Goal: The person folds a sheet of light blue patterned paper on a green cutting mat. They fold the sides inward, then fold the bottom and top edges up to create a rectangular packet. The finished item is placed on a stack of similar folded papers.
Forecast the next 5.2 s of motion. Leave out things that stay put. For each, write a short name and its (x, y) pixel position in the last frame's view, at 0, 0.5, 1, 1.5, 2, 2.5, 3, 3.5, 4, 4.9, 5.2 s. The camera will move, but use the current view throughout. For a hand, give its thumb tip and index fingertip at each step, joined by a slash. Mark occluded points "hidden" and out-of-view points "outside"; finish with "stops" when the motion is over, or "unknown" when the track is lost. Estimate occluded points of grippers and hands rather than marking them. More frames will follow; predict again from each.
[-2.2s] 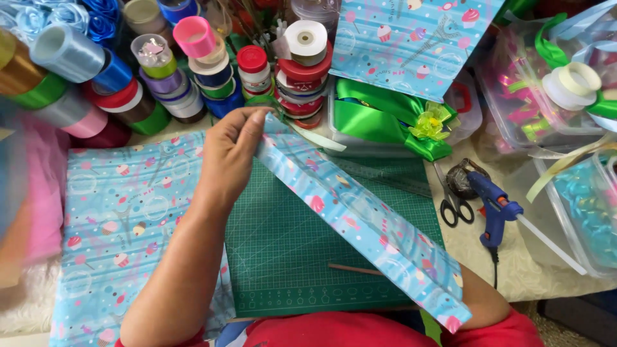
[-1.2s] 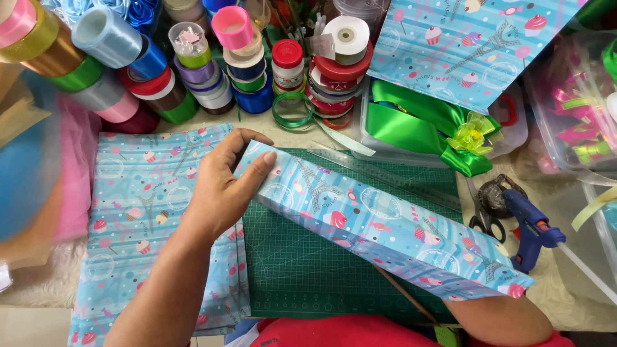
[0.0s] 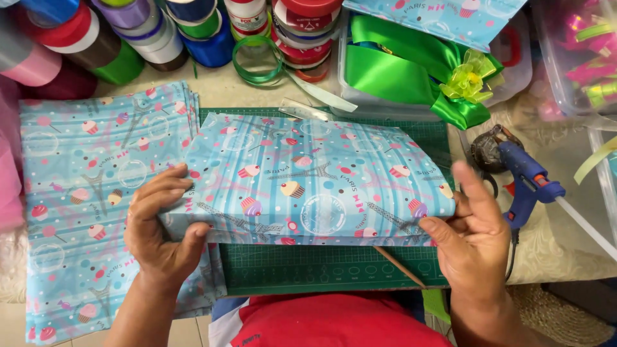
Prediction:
light blue patterned folded paper bag: (313, 180) (317, 163) (313, 152) (312, 150) (308, 149) (321, 159) (310, 159) (311, 163) (320, 159) (306, 175) (329, 238)
left hand: (205, 229)/(178, 198) (221, 227)/(205, 204) (271, 213)/(270, 194) (270, 211)/(271, 203) (267, 205)/(265, 205) (287, 210)/(283, 216) (281, 217)/(275, 210) (274, 213)/(268, 214) (239, 218)/(232, 211) (235, 202)/(238, 210) (177, 212)/(197, 210)
right hand: (422, 224)/(457, 172) (405, 230)/(414, 201) (389, 220)/(394, 205) (391, 214)/(393, 210) (392, 210)/(394, 210) (303, 211)/(301, 212) (371, 218)/(374, 213) (393, 226)/(395, 222) (392, 220)/(395, 219) (412, 208)/(415, 205) (488, 189)/(489, 178)

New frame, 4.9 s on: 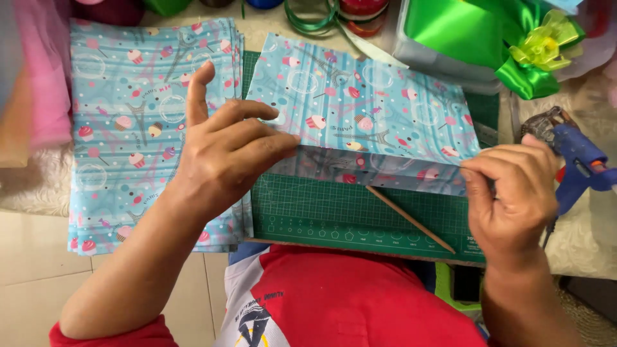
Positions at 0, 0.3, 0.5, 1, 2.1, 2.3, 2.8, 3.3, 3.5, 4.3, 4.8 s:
light blue patterned folded paper bag: (362, 118) (393, 170) (388, 159) (441, 133) (364, 108) (365, 118) (362, 127) (364, 133) (360, 136) (375, 158) (389, 156)
left hand: (289, 133)/(291, 142) (264, 105)/(283, 106) (271, 87)/(297, 89) (320, 79)/(330, 64) (248, 137)/(233, 115) (245, 143)/(231, 119) (237, 149)/(225, 123) (244, 164)/(239, 127) (241, 165)/(235, 129) (350, 200)/(349, 141) (378, 184)/(363, 155)
right hand: (465, 168)/(466, 167) (565, 147)/(570, 135) (553, 118)/(530, 115) (323, 143)/(326, 120) (398, 119)/(399, 107) (448, 128)/(457, 114) (496, 160)/(511, 126) (497, 165)/(497, 139) (509, 164)/(497, 145) (526, 177)/(515, 159) (514, 188)/(506, 167)

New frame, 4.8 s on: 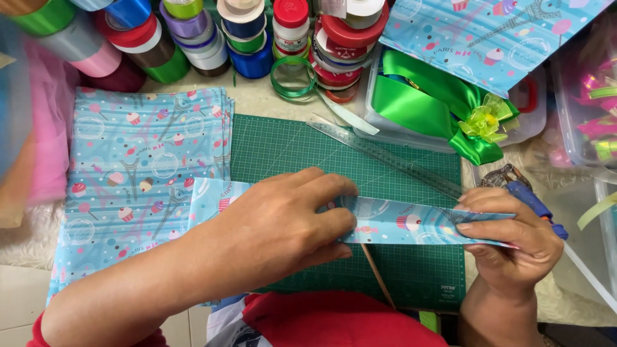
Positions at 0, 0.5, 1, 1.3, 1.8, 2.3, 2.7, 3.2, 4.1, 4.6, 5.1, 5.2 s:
light blue patterned folded paper bag: (362, 220) (356, 213) (376, 206) (376, 208) (394, 207) (335, 96) (300, 116) (355, 146) (375, 150) (284, 214) (276, 210) (278, 206)
thin wooden stick: (378, 276) (378, 276) (378, 276) (378, 276) (378, 276) (376, 259) (392, 222) (424, 206) stops
left hand: (351, 248)/(337, 224) (299, 241)/(281, 215) (276, 215)/(266, 207) (285, 223)/(297, 173) (363, 210)/(337, 189) (219, 107)/(214, 116) (196, 123)/(204, 123) (258, 138)/(260, 142) (286, 163)/(285, 147) (221, 175)/(235, 173) (235, 173)/(253, 148) (239, 168)/(259, 146)
right hand: (470, 249)/(464, 228) (496, 227)/(497, 217) (532, 224)/(540, 218) (520, 219)/(538, 213) (535, 225)/(608, 190) (376, 256)/(385, 242) (392, 229)/(389, 227) (433, 194)/(437, 150) (448, 196)/(506, 168) (301, 281)/(291, 265) (340, 242)/(339, 211) (353, 238)/(359, 203)

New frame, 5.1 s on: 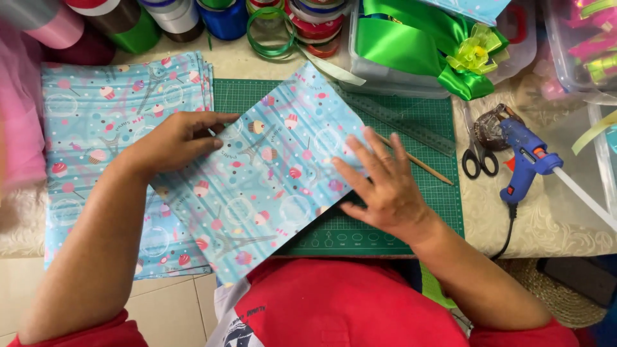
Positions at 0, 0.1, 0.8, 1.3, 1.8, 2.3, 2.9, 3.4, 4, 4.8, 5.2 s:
light blue patterned folded paper bag: (265, 173) (267, 170) (261, 161) (263, 164) (263, 161) (257, 158) (256, 156) (257, 150) (257, 156) (292, 177) (296, 164)
left hand: (219, 142)/(236, 114) (222, 135)/(241, 111) (317, 222)/(323, 153) (312, 234)/(320, 172) (310, 230)/(323, 190) (303, 202)/(318, 165) (307, 190)/(317, 160) (217, 214)/(227, 179) (277, 218)/(280, 176) (252, 128)/(247, 131) (241, 138)/(238, 141)
right hand: (333, 199)/(329, 165) (347, 194)/(349, 156) (356, 194)/(346, 181) (367, 193)/(370, 166) (363, 191)/(372, 159) (341, 189)/(338, 179) (332, 184)/(320, 163) (335, 188)/(322, 173) (331, 197)/(313, 181) (368, 179)/(379, 144) (374, 112)/(383, 81)

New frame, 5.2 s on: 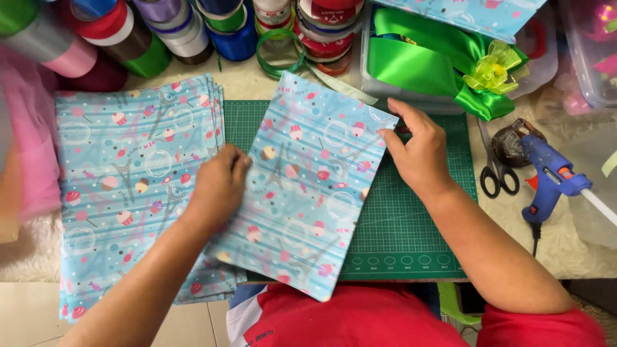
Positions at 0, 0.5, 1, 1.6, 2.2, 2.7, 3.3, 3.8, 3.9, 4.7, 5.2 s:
light blue patterned folded paper bag: (304, 185) (320, 192) (322, 189) (323, 188) (321, 195) (324, 194) (323, 193) (323, 194) (322, 194) (328, 197) (327, 199)
left hand: (248, 160)/(245, 162) (284, 121)/(279, 115) (280, 121)/(281, 113) (286, 104)/(291, 72) (289, 106)/(304, 95) (288, 122)/(273, 76) (289, 119)/(284, 105) (283, 119)/(283, 104) (282, 119)/(284, 105) (280, 114)/(282, 109) (288, 145)/(272, 116)
right hand: (383, 132)/(392, 101) (390, 127)/(402, 101) (392, 131)/(410, 100) (393, 115)/(391, 95) (388, 119)/(379, 109) (387, 120)/(376, 113) (295, 96)/(280, 86) (291, 100)/(281, 97) (293, 98)/(284, 97) (289, 108)/(289, 104) (298, 110)/(299, 112)

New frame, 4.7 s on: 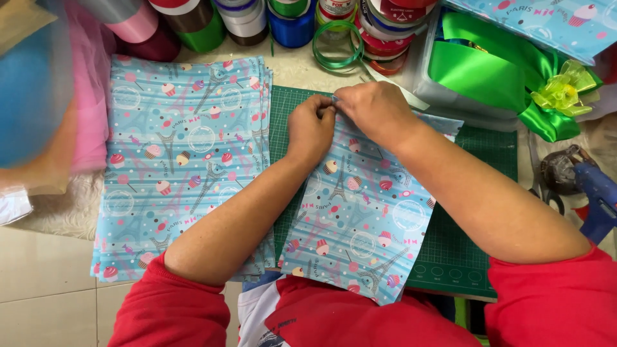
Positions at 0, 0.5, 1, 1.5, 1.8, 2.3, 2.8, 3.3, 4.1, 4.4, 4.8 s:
light blue patterned folded paper bag: (364, 200) (366, 201) (365, 200) (364, 201) (347, 197) (338, 194) stops
left hand: (329, 109)/(331, 105) (334, 142)/(323, 111) (331, 146)/(333, 95) (339, 114)/(354, 104) (313, 107)/(329, 101) (300, 117)/(319, 108) (358, 165)/(366, 124) unknown
right hand: (340, 105)/(339, 101) (350, 108)/(350, 110) (415, 137)/(411, 110) (444, 132)/(437, 117) (419, 120)/(410, 112) (400, 125)/(395, 120) (407, 142)/(396, 129) (410, 158)/(418, 140) (408, 159)/(401, 143) (428, 140)/(410, 128) (421, 142)/(403, 134)

